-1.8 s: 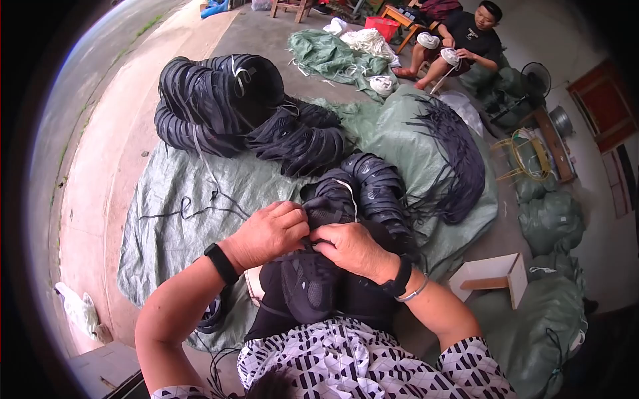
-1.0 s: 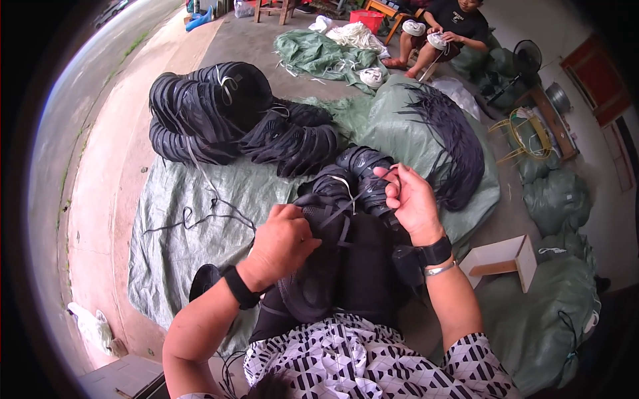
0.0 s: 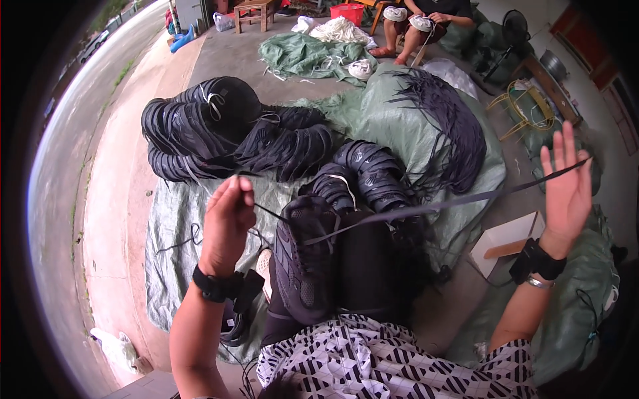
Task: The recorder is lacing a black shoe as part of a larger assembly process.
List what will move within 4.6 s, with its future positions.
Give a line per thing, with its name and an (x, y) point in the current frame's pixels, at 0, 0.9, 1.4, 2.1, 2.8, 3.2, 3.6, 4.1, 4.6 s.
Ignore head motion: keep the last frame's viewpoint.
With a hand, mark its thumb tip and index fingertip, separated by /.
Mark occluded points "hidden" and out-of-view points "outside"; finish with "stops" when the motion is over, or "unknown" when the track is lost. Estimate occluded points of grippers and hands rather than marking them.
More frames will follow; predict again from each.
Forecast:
black shoe upper: (305, 259) (305, 259) (305, 259) (305, 259) (307, 257) (306, 259) (306, 264) (306, 276) (316, 266)
black shoelace: (399, 213) (303, 249) (308, 250) (309, 255) (308, 254) (308, 248) (309, 252) (300, 239) (358, 212)
left hand: (238, 178)/(248, 186) (189, 224)/(198, 224) (284, 257)/(283, 265) (284, 250)/(286, 257) (293, 241)/(287, 245) (287, 247)/(296, 237) (309, 251)/(299, 242) (290, 214)/(299, 216) (307, 205)/(316, 221)
right hand: (583, 161)/(576, 153) (351, 235)/(354, 234) (341, 243)/(346, 243) (344, 242)/(340, 244) (342, 245)/(342, 242) (345, 246)/(345, 244) (335, 248)/(333, 245) (299, 232)/(302, 244) (413, 178)/(397, 190)

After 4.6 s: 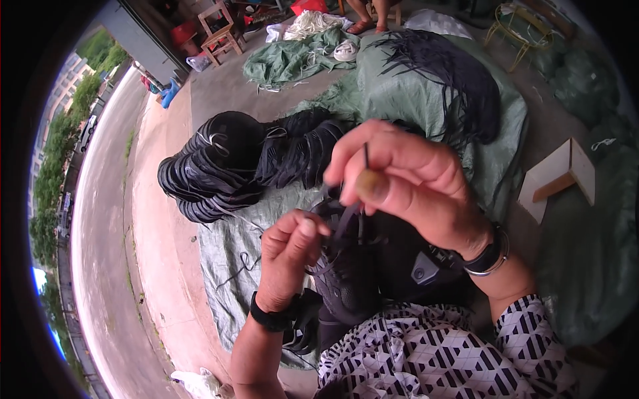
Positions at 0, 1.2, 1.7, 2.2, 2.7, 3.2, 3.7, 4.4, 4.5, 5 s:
black shoelace: (344, 221) (330, 254) (334, 257) (332, 259) (336, 258) (339, 257) (341, 259) (337, 258) (336, 258) (329, 258)
left hand: (305, 223)/(321, 234) (261, 253)/(272, 250) (294, 259)/(305, 259) (295, 260)/(305, 261) (288, 258)/(295, 253) (294, 255)/(303, 256) (303, 252)/(311, 256) (316, 254)/(317, 263) (315, 253)/(317, 262) (320, 248)/(313, 255)
right hand: (368, 180)/(361, 195) (372, 234)/(376, 234) (373, 234)/(373, 233) (366, 233)/(365, 230) (355, 232)/(360, 233) (381, 233)/(374, 226) (381, 245)/(383, 242) (365, 221)/(370, 216) (350, 224)/(353, 219) (327, 241)/(320, 237)

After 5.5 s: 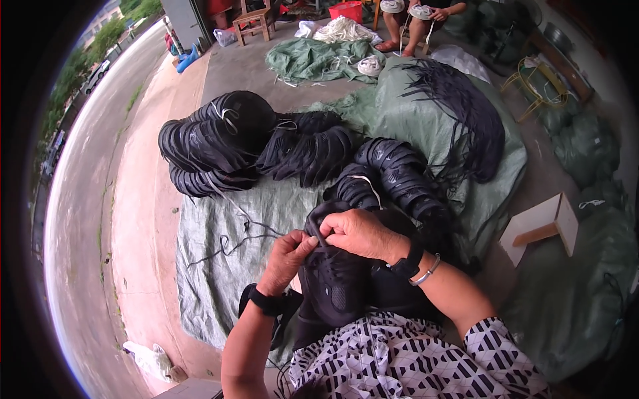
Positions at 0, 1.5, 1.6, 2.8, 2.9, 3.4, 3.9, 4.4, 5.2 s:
black shoe upper: (334, 269) (281, 266) (278, 270) (225, 333) (230, 326) (251, 303) (252, 296) (238, 291) (238, 291)
left hand: (316, 241)/(314, 250) (255, 227)/(273, 226) unknown
right hand: (331, 237)/(327, 235) (325, 224)/(315, 216) (324, 226)/(317, 222) (260, 334)/(211, 283) (260, 322)/(217, 278) (398, 227)/(397, 214) (413, 228)/(409, 219) (396, 234)/(397, 229) (357, 203)/(351, 212)

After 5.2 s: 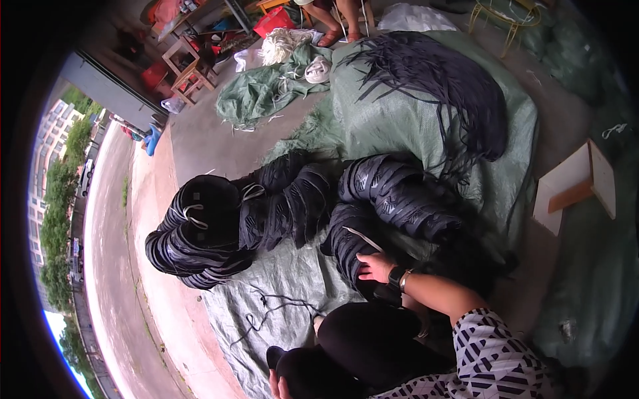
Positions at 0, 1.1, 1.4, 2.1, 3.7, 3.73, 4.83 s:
black shoe upper: hidden (365, 274) (355, 278) (385, 269) (319, 381) (319, 383) (335, 390)
left hand: outside/(278, 377) outside/(277, 379) outside/(280, 377) (324, 387)/(283, 358) outside/(318, 395) outside/(317, 395) (330, 393)/(293, 371)
right hand: (356, 253)/(355, 259) (360, 243)/(366, 248) (340, 244)/(347, 248) (388, 253)/(375, 257) (300, 378)/(302, 361) (305, 381)/(308, 365) (355, 371)/(350, 364)

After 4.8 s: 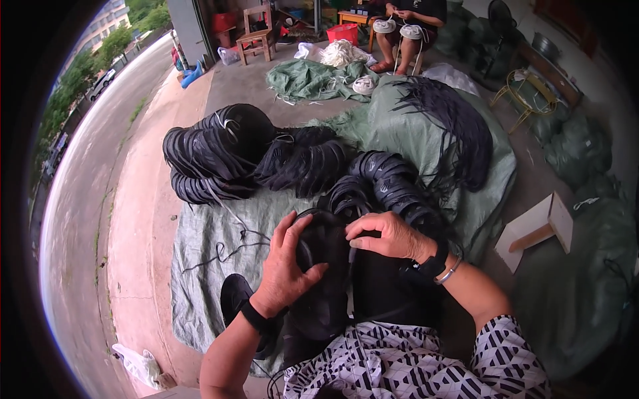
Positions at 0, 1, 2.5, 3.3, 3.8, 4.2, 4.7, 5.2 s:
black shoe upper: (321, 274) (326, 267) (323, 262) (328, 264) stops
black shoelace: hidden hidden (347, 277) (352, 257) (349, 283) (351, 293) (353, 299) (354, 303)
left hand: (321, 269)/(308, 218) (329, 267)/(307, 211) (295, 292)/(296, 299) (331, 271)/(316, 218) (335, 280)/(307, 226) (319, 259)/(310, 222) (319, 258)/(305, 222) (314, 258)/(305, 224)
right hand: (356, 241)/(352, 236) (349, 245)/(353, 236) (458, 225)/(464, 219) (345, 233)/(346, 236) (339, 246)/(338, 247) (352, 267)/(345, 262) (351, 273)/(351, 269) (349, 271)/(350, 270)

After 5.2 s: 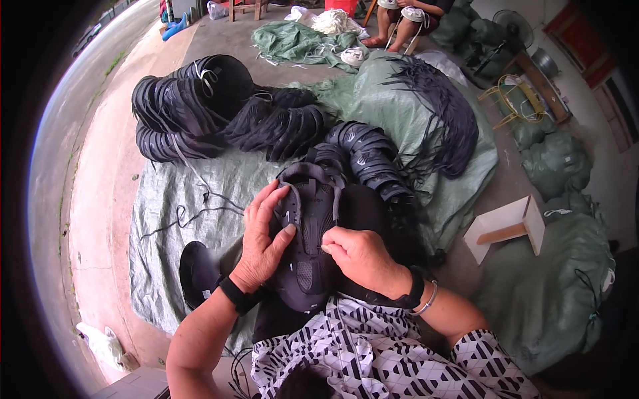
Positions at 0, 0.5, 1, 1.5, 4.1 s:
black shoelace: (334, 284) (335, 280) (335, 293) (334, 293) (304, 255)
left hand: (292, 230)/(285, 189) (294, 232)/(282, 192) (293, 232)/(283, 193) (286, 236)/(284, 204) (61, 303)/(60, 296)
right hand: (330, 248)/(332, 246) (330, 249)/(333, 241) (335, 255)/(332, 251) (318, 257)/(318, 252) (492, 193)/(482, 183)

